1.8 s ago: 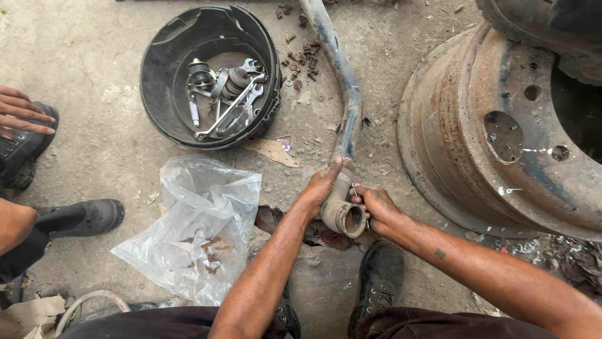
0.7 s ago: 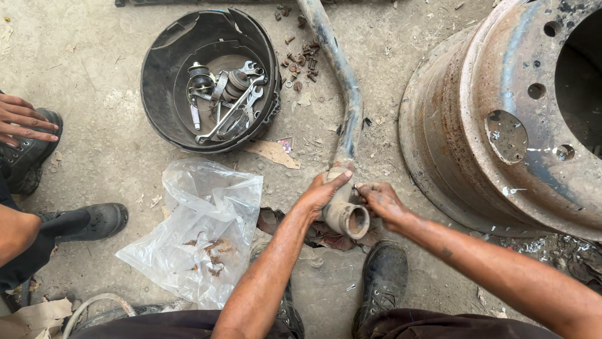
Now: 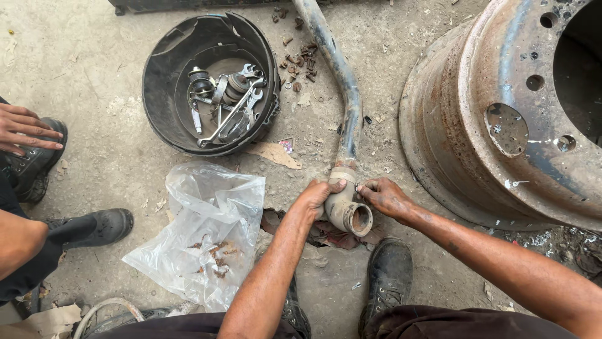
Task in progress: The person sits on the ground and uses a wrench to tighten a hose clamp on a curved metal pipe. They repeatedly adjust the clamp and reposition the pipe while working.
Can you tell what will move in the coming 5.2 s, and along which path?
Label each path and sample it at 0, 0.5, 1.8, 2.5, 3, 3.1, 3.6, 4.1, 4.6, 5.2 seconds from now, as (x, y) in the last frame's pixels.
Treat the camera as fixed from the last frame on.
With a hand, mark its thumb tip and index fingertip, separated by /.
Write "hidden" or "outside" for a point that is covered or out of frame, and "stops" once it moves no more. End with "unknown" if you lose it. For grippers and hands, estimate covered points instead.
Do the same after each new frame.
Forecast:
curved metal pipe with clamped elbow hose: (353, 105) (352, 105) (349, 106) (349, 104) (348, 99) (344, 94) (363, 101) (440, 36) outside hidden
small silver combination wrench: (362, 190) (366, 182) (358, 179) (368, 175) (374, 170) (373, 167) (384, 164) (396, 161) stops
left hand: (345, 182)/(344, 184) (343, 177)/(340, 183) (335, 168)/(342, 173) (351, 182)/(344, 179) (345, 186)/(344, 176) (346, 185)/(347, 171) (369, 205)/(368, 195) (392, 178)/(387, 161) (432, 178)/(441, 137) (511, 154)/(514, 79)
right hand: (358, 187)/(361, 200) (360, 181)/(361, 194) (354, 181)/(352, 186) (367, 179)/(363, 179) (372, 176)/(373, 167) (369, 164)/(374, 154) (348, 139)/(350, 140) (398, 126)/(397, 122) (593, 14)/outside unknown

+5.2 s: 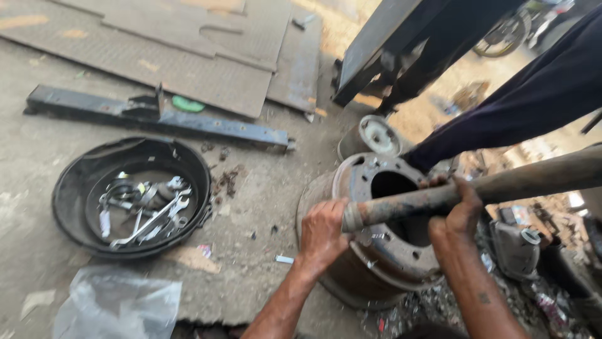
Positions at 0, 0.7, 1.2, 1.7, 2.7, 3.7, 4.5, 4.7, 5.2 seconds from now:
curved metal pipe with clamped elbow hose: (470, 193) (442, 198) (440, 197) (433, 199) (411, 194) (366, 198) (353, 199) (357, 201) (364, 203)
left hand: (350, 234)/(345, 199) (344, 239)/(334, 211) (339, 235)/(331, 202) (334, 236)/(326, 204) (339, 265)/(325, 235) (337, 276)/(334, 257) (334, 275)/(335, 253) (337, 281)/(334, 252) (336, 283)/(333, 261)
right hand: (452, 178)/(449, 179) (458, 184)/(452, 186) (462, 181)/(456, 181) (454, 184)/(449, 185) (396, 182)/(401, 185) (353, 184)/(360, 183) (343, 189)/(350, 183) (347, 188)/(354, 182) (355, 188)/(362, 188)

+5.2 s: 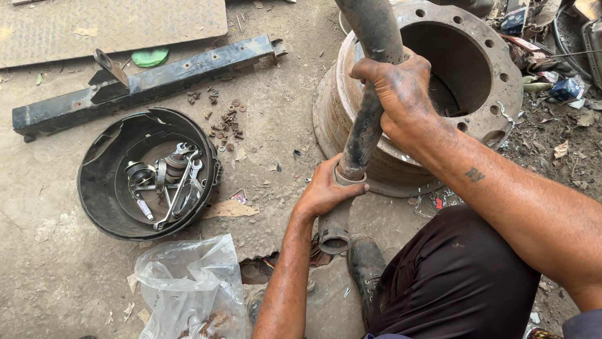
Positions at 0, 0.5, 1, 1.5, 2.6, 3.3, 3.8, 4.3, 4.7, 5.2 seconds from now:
curved metal pipe with clamped elbow hose: (378, 85) (374, 89) (345, 102) (308, 134) (286, 136) (289, 156) (291, 159) (296, 152) stops
small silver combination wrench: hidden hidden hidden hidden (317, 178) (328, 203) (336, 223) (328, 231) (331, 243) (317, 223)
left hand: (368, 190)/(361, 166) (361, 195)/(360, 162) (364, 169)/(355, 143) (334, 199)/(327, 190) (301, 176)/(288, 176) (301, 196)/(291, 193) (312, 213)/(296, 206) (312, 207)/(300, 194) (309, 209)/(300, 196) (308, 211)/(298, 194)
right hand: (355, 71)/(366, 68) (352, 82)/(359, 73) (324, 107)/(329, 103) (305, 155)/(308, 152) (323, 182)/(316, 175) (321, 179)/(320, 173) (326, 216)/(323, 221) (324, 229)/(322, 241) (320, 229)/(317, 239) (321, 222)/(314, 223)

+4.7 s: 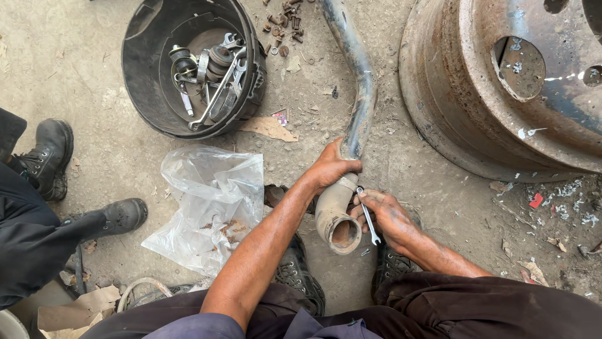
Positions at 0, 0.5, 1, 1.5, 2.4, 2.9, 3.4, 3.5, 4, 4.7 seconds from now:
curved metal pipe with clamped elbow hose: (365, 87) (364, 85) (361, 89) (361, 89) (356, 90) (355, 97) stops
small silver combination wrench: (368, 217) (360, 188) (364, 192) (365, 193) (355, 201) (352, 207) (346, 206) (345, 204) (341, 200) (379, 184)
left hand: (359, 167)/(356, 144) (355, 170)/(353, 143) (355, 169)/(352, 149) (355, 170)/(352, 146) (361, 153)/(344, 146) (364, 167)/(353, 154) stops
right hand: (363, 195)/(355, 205) (367, 188)/(359, 184) (360, 194)/(364, 204) (373, 194)/(382, 203) (335, 203)/(339, 209) (353, 218)/(346, 208) (348, 213)/(346, 203) (346, 211)/(345, 205) (340, 206)/(338, 206) (385, 177)/(378, 176)

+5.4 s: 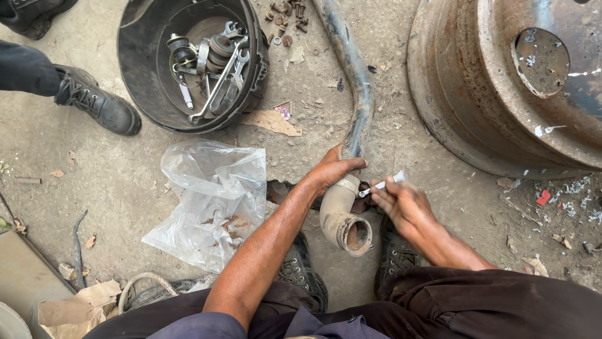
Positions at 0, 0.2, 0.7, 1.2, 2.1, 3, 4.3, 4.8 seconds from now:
curved metal pipe with clamped elbow hose: (362, 94) (366, 97) (367, 99) (367, 105) (373, 111) stops
small silver combination wrench: (382, 185) (375, 173) (370, 170) (385, 177) (421, 195) (401, 220) (397, 221) (393, 191)
left hand: (365, 164)/(358, 151) (365, 159)/(363, 155) (353, 140)/(362, 152) (357, 143)/(360, 156) (368, 180)/(362, 182) (364, 182)/(360, 187) (360, 175)/(352, 186) (362, 175)/(356, 185)
right hand: (387, 181)/(384, 177) (370, 165)/(366, 165) (357, 171)/(354, 170) (363, 165)/(360, 163) (398, 196)/(391, 198) (370, 208)/(362, 216) (364, 203)/(359, 209) (370, 194)/(367, 196)

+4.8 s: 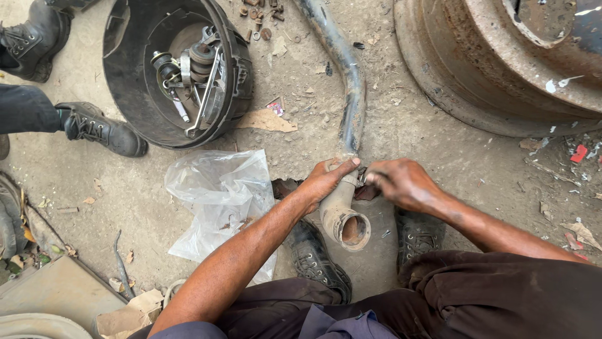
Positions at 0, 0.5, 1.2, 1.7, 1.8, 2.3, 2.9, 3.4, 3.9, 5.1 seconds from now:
curved metal pipe with clamped elbow hose: (355, 91) (355, 91) (352, 90) (352, 91) (350, 86) (362, 64) (461, 47) (476, 97) (459, 121) (468, 116)
small silver combination wrench: (369, 176) (375, 210) (390, 145) (406, 165) (409, 169) (409, 169) (409, 169) (409, 169) hidden hidden
left hand: (356, 161)/(355, 172) (357, 162)/(350, 168) (345, 150)/(356, 168) (362, 186)/(353, 181) (362, 187)/(355, 182) (366, 210)/(358, 190) (338, 234)/(319, 183) (333, 205)/(330, 171) (336, 219)/(345, 188) (343, 211)/(339, 182)
right hand: (370, 179)/(367, 180) (365, 188)/(363, 197) (391, 148)/(393, 141) (372, 124)/(372, 120) (364, 112)/(361, 116) (350, 88)/(348, 80) (441, 13)/outside (468, 74)/(471, 52) (466, 99)/(469, 75) (492, 79)/(490, 62)

